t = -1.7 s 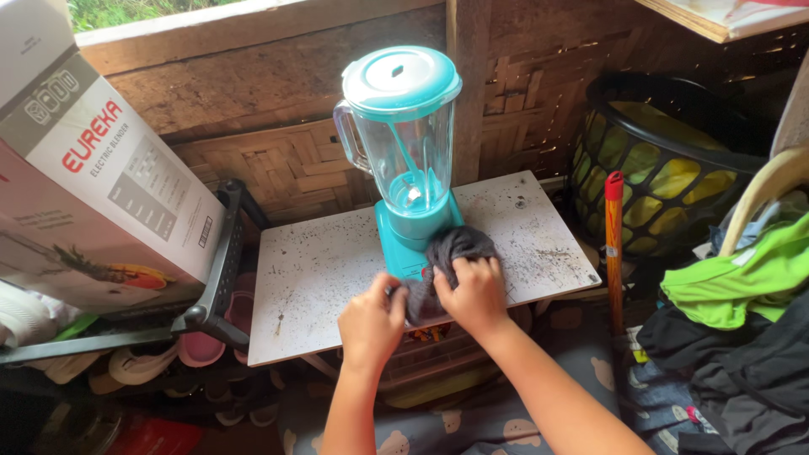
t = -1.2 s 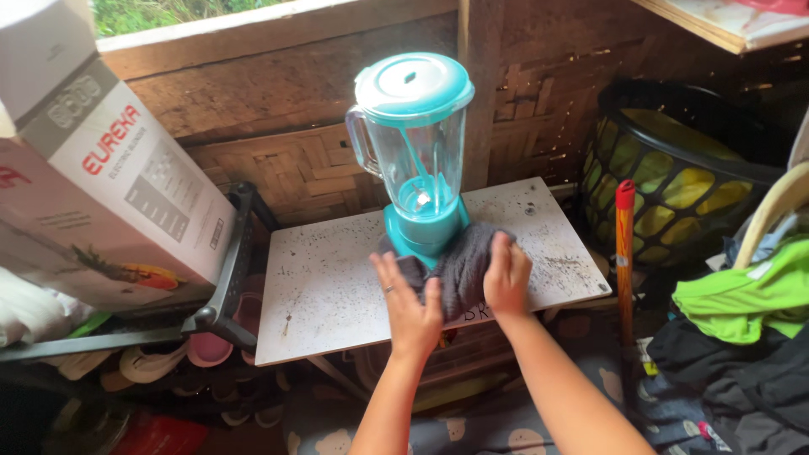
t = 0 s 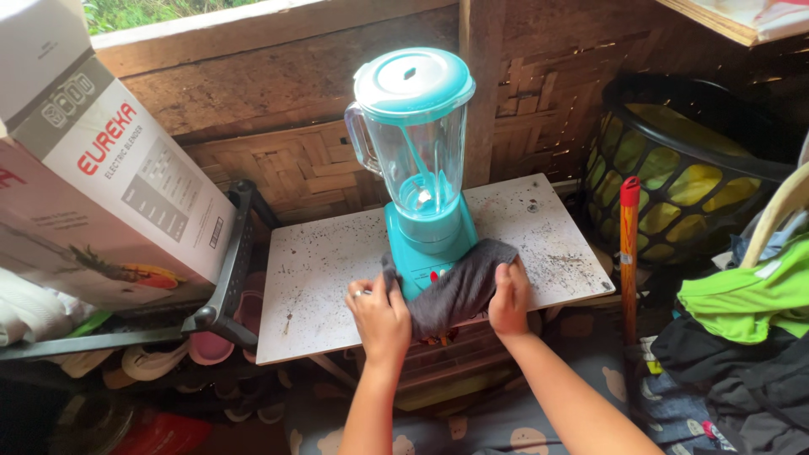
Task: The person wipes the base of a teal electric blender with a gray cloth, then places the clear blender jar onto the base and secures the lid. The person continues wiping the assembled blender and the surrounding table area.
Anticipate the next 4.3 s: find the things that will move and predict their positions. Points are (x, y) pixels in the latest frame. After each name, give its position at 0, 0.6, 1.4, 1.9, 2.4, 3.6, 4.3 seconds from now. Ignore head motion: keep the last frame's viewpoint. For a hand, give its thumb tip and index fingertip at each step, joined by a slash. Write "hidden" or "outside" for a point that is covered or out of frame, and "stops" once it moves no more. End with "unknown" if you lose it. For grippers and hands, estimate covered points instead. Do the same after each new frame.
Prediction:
dark gray cloth: (455, 288) (443, 274) (441, 267) (438, 267) (439, 279) (434, 269) (433, 273)
left hand: (393, 287)/(389, 275) (444, 288)/(409, 255) (390, 200)/(373, 171) (368, 204)/(390, 183) (391, 266)/(383, 271) (382, 214)/(390, 212) (393, 206)/(400, 192)
right hand: (502, 268)/(493, 276) (463, 287)/(468, 253) (455, 288)/(463, 255) (453, 289)/(462, 254) (454, 293)/(462, 260) (446, 295)/(462, 254) (446, 294)/(461, 258)

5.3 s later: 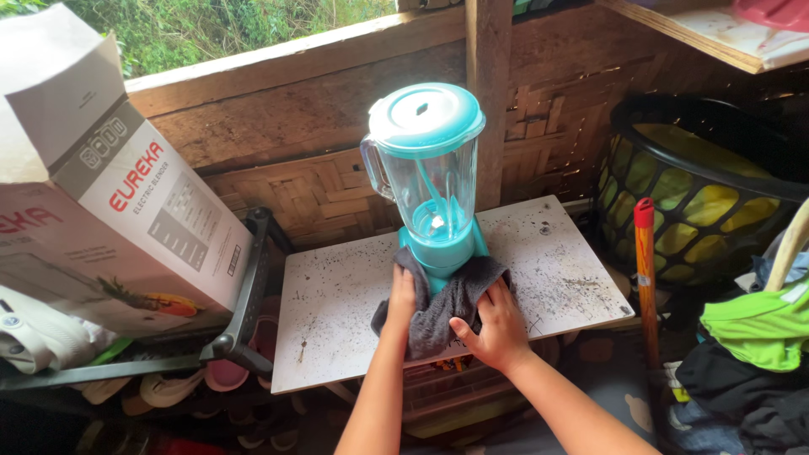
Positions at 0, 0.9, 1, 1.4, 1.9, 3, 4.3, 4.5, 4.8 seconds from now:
dark gray cloth: (441, 305) (451, 318) (454, 317) (453, 319) (447, 322) (444, 298) (427, 285) (438, 285) (429, 282)
left hand: (407, 267)/(404, 249) (455, 312)/(437, 279) (455, 312)/(439, 279) (449, 309)/(442, 291) (428, 300)/(391, 273) (376, 260)/(358, 237) (366, 260)/(387, 249) (390, 275)/(393, 262) (367, 252)/(379, 242)
right hand: (451, 320)/(472, 276) (470, 315)/(470, 286) (469, 312)/(469, 291) (477, 313)/(473, 298) (463, 339)/(465, 318) (463, 301)/(484, 267) (443, 269)/(456, 238) (464, 255)/(461, 227) (469, 269)/(478, 253)

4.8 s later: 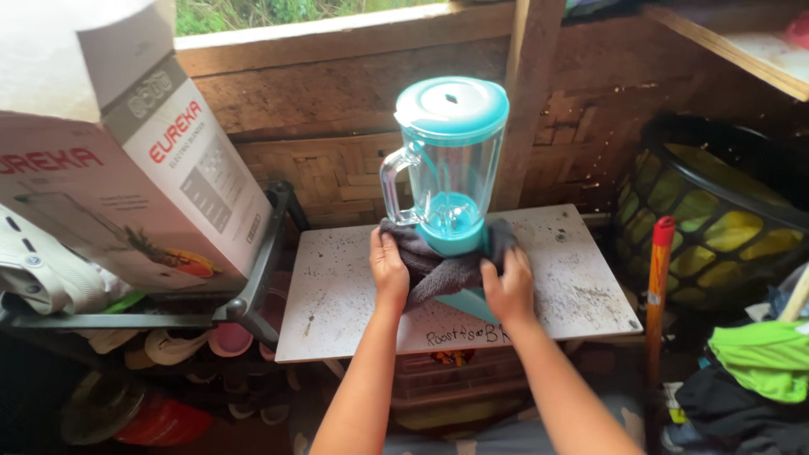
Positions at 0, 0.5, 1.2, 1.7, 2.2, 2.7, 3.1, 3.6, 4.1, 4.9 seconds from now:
dark gray cloth: (444, 269) (452, 270) (455, 275) (450, 280) (466, 214) (468, 237) (461, 216) (460, 248) (449, 250) (448, 264)
left hand: (387, 232)/(400, 224) (404, 218)/(425, 227) (410, 238)/(414, 227) (397, 238)/(407, 219) (392, 185)/(419, 163) (406, 211)/(426, 191) (416, 210)/(431, 194) (421, 221)/(421, 194) (415, 221)/(427, 199) (425, 233)/(425, 215)
right hand: (484, 261)/(494, 247) (482, 272)/(496, 254) (499, 255)/(501, 246) (497, 246)/(492, 240) (445, 206)/(477, 167) (444, 244)/(463, 215) (415, 241)/(431, 208) (422, 280)/(434, 242) (422, 268)/(424, 244) (436, 284)/(431, 269)

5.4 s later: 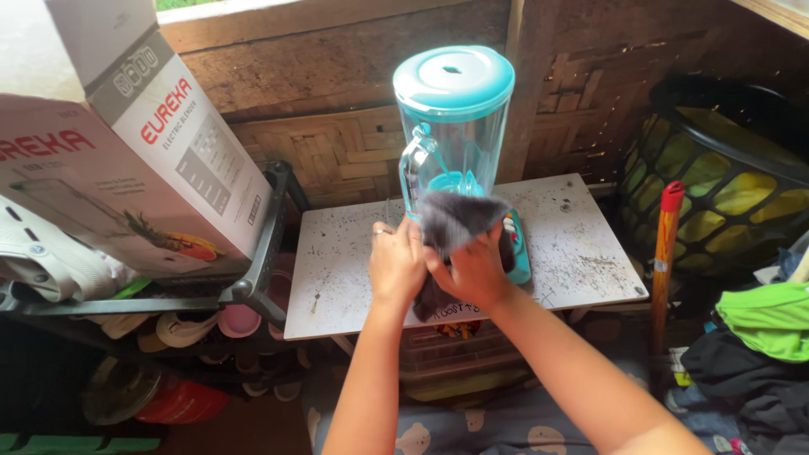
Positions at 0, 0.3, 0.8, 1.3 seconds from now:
dark gray cloth: (458, 233) (439, 247) (462, 259) (458, 260)
left hand: (416, 231)/(412, 221) (353, 189)/(351, 154) (406, 235)/(415, 192) (404, 253)/(411, 196)
right hand: (427, 250)/(433, 223) (453, 279)/(451, 253) (452, 289)/(456, 260) (451, 292)/(454, 265)

